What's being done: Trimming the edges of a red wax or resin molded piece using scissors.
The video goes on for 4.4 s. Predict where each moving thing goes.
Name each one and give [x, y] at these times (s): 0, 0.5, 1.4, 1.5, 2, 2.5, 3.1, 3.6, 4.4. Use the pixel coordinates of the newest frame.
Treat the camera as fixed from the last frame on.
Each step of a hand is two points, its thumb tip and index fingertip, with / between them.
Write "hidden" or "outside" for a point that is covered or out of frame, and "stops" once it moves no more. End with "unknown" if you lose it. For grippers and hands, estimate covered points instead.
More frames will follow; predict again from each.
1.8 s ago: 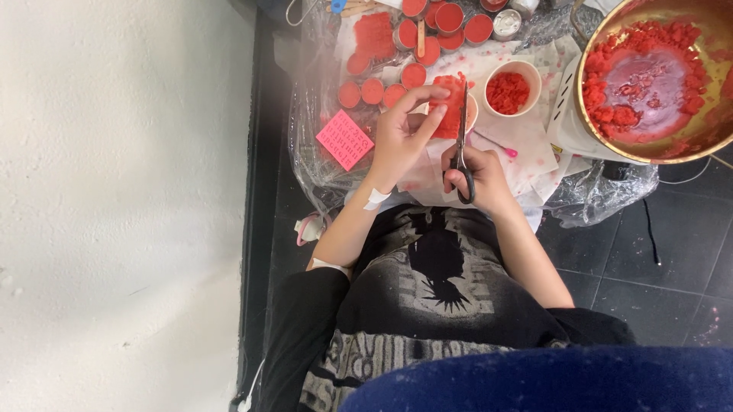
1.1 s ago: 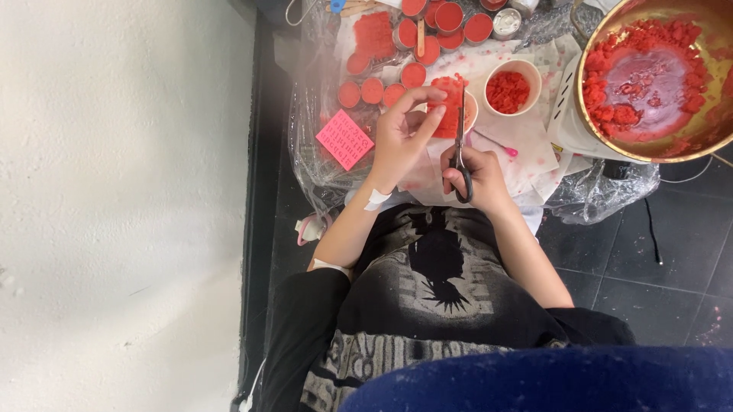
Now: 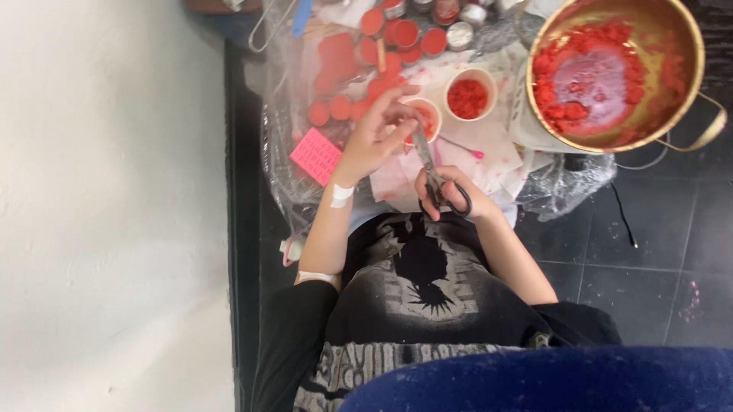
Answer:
black-handled scissors: [429, 169] [444, 163] [449, 163] [451, 162] [447, 161] [463, 125] [473, 118] [475, 114] [427, 182]
red molded wax sheet: [387, 89] [389, 92] [390, 88] [388, 89] [390, 101] [404, 122] [408, 133] [406, 129] [398, 100]
left hand: [412, 124]/[417, 92] [413, 110]/[418, 101] [420, 127]/[420, 110] [404, 119]/[406, 103] [390, 111]/[381, 100] [389, 133]/[386, 133] [395, 145]/[390, 144] [384, 140]/[396, 115] [393, 129]/[376, 90]
right hand: [452, 187]/[425, 199] [470, 175]/[436, 193] [486, 166]/[445, 191] [487, 165]/[445, 189] [457, 180]/[434, 188] [443, 136]/[435, 128] [438, 133]/[447, 117] [436, 126]/[449, 113] [414, 207]/[418, 199]

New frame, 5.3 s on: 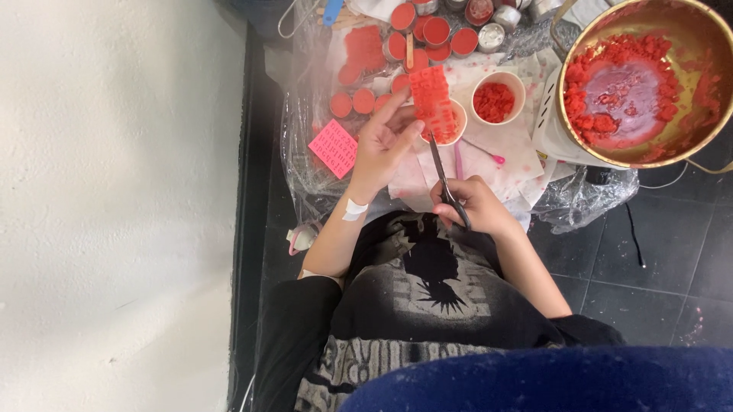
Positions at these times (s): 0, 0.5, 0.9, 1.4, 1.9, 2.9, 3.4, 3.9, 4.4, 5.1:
red molded wax sheet: [432, 100] [439, 104] [450, 116] [448, 112] [446, 123] [438, 134] [438, 144] [436, 151] [435, 150] [414, 158]
left hand: [420, 128]/[413, 85] [418, 124]/[420, 91] [425, 129]/[437, 108] [428, 127]/[435, 103] [422, 145]/[431, 128] [417, 139]/[421, 126] [416, 147]/[423, 128] [416, 150]/[426, 134] [418, 157]/[434, 136] [403, 160]/[423, 148]
right hand: [431, 209]/[442, 209] [430, 210]/[441, 210] [440, 215]/[446, 214] [438, 215]/[445, 214] [441, 217]/[447, 217] [445, 221]/[445, 217] [453, 225]/[444, 222] [449, 227]/[451, 223] [449, 228]/[455, 224] [448, 220]/[460, 216]

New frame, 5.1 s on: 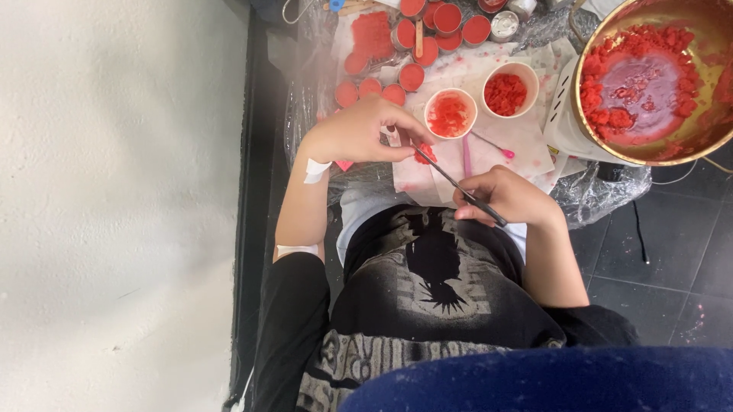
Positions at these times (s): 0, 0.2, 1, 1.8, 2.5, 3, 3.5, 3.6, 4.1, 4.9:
black-handled scissors: [460, 189] [452, 180] [493, 148] [496, 150] [487, 149] [509, 132] [519, 123] [521, 121] [454, 168] [457, 198]
red molded wax sheet: [424, 153] [415, 140] [401, 135] [401, 135] [387, 141] [432, 142] [443, 149] [446, 149] [388, 141] [395, 147]
left hand: [410, 155]/[432, 142] [402, 141]/[420, 127] [389, 100]/[389, 77] [498, 90]/[504, 71] [386, 150]/[385, 131] [430, 160]/[426, 122] [425, 155]/[427, 137] [424, 158]/[421, 148] [386, 131]/[377, 119] [420, 151]/[418, 142]
right hand: [454, 216]/[467, 212] [443, 204]/[455, 200] [475, 176]/[474, 171] [473, 175]/[475, 171] [463, 172]/[469, 169] [451, 149]/[473, 133] [459, 142]/[483, 128] [462, 137]/[486, 124] [453, 215]/[433, 182] [450, 229]/[462, 212]

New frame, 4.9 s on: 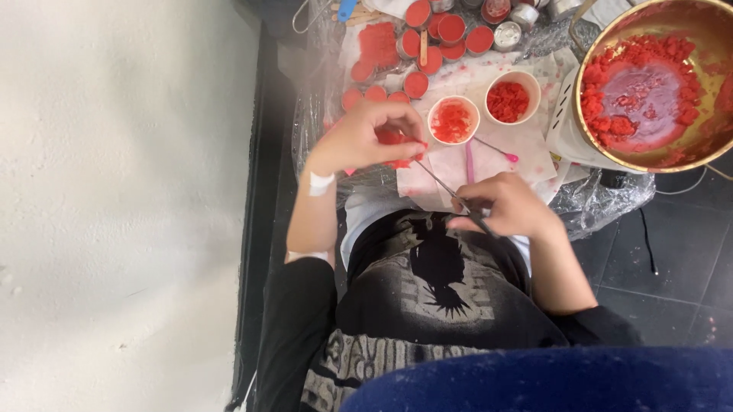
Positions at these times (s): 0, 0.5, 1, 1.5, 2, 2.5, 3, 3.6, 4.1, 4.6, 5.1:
red molded wax sheet: [396, 147] [399, 145] [398, 145] [400, 142] [401, 144] [401, 142] [403, 145] [421, 135] [409, 133] [409, 141] [410, 148]
left hand: [421, 151]/[420, 142] [418, 155]/[416, 145] [416, 152]/[415, 145] [420, 145]/[421, 137] [422, 149]/[422, 139] [423, 146]/[423, 135] [424, 150]/[423, 140] [342, 126]/[348, 132] [404, 147]/[409, 138] [409, 152]/[410, 147] [404, 158]/[401, 151]
right hand: [451, 229]/[463, 213] [460, 224]/[469, 200] [459, 223]/[470, 197] [465, 231]/[470, 206] [466, 229]/[472, 207] [467, 231]/[473, 211] [463, 231]/[470, 211] [460, 214]/[469, 209] [443, 215]/[454, 208] [441, 222]/[448, 207] [452, 230]/[452, 218]

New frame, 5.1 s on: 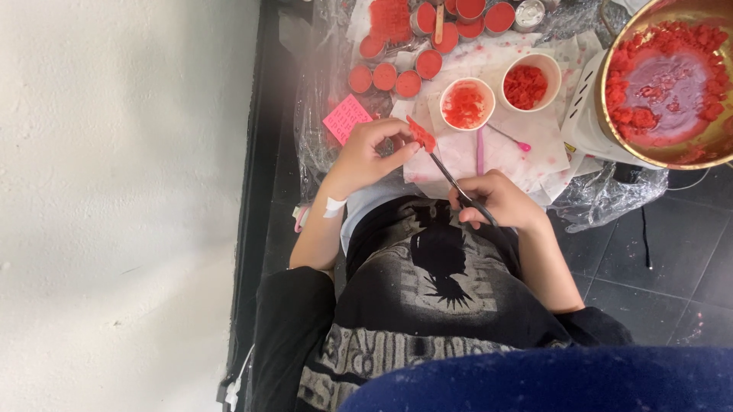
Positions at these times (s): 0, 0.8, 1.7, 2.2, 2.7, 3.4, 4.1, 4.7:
black-handled scissors: [460, 191] [457, 192] [458, 189] [452, 185] [459, 188] [483, 175] [494, 145] [491, 134]
red molded wax sheet: [421, 134] [419, 137] [416, 136] [435, 134] [435, 134] [431, 142] [430, 157] [443, 165]
left hand: [415, 145]/[411, 138] [412, 149]/[408, 140] [410, 151]/[407, 146] [436, 92]/[435, 85] [500, 81]/[502, 75] [435, 153]/[430, 117] [432, 163]/[427, 158] [436, 162]/[438, 146]
right hand: [460, 222]/[460, 209] [452, 223]/[458, 207] [448, 212]/[458, 203] [439, 206]/[456, 196] [445, 211]/[462, 202] [467, 199]/[476, 192] [443, 163]/[462, 140] [449, 162]/[463, 140]

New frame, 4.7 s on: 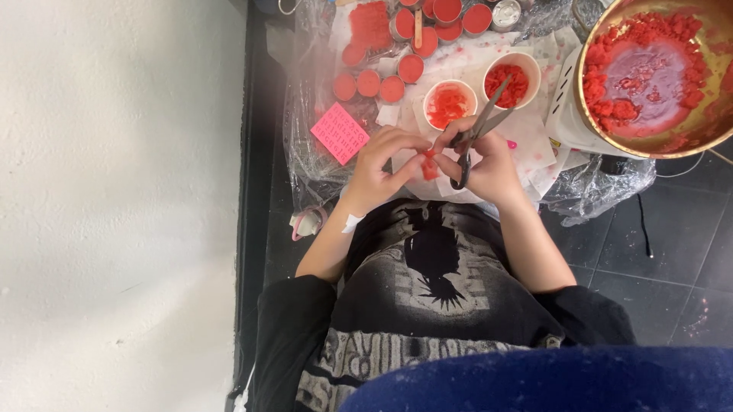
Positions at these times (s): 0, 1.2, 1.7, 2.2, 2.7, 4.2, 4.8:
black-handled scissors: [475, 130] [466, 170] [463, 172] [462, 166] [464, 165] [448, 167] [449, 165]
red molded wax sheet: [428, 164] [419, 143] [436, 151] [442, 146] [421, 128] [451, 97] [450, 95]
left hand: [422, 161]/[423, 145] [426, 121]/[431, 114] [441, 125]/[440, 117] [446, 124]/[442, 116] [443, 115]/[440, 107] [434, 112]/[436, 113] [437, 112]/[437, 112]
right hand: [436, 160]/[448, 138] [445, 198]/[456, 176] [445, 201]/[451, 180] [443, 192]/[449, 183] [450, 193]/[461, 188] [431, 192]/[443, 191] [432, 186]/[443, 189]

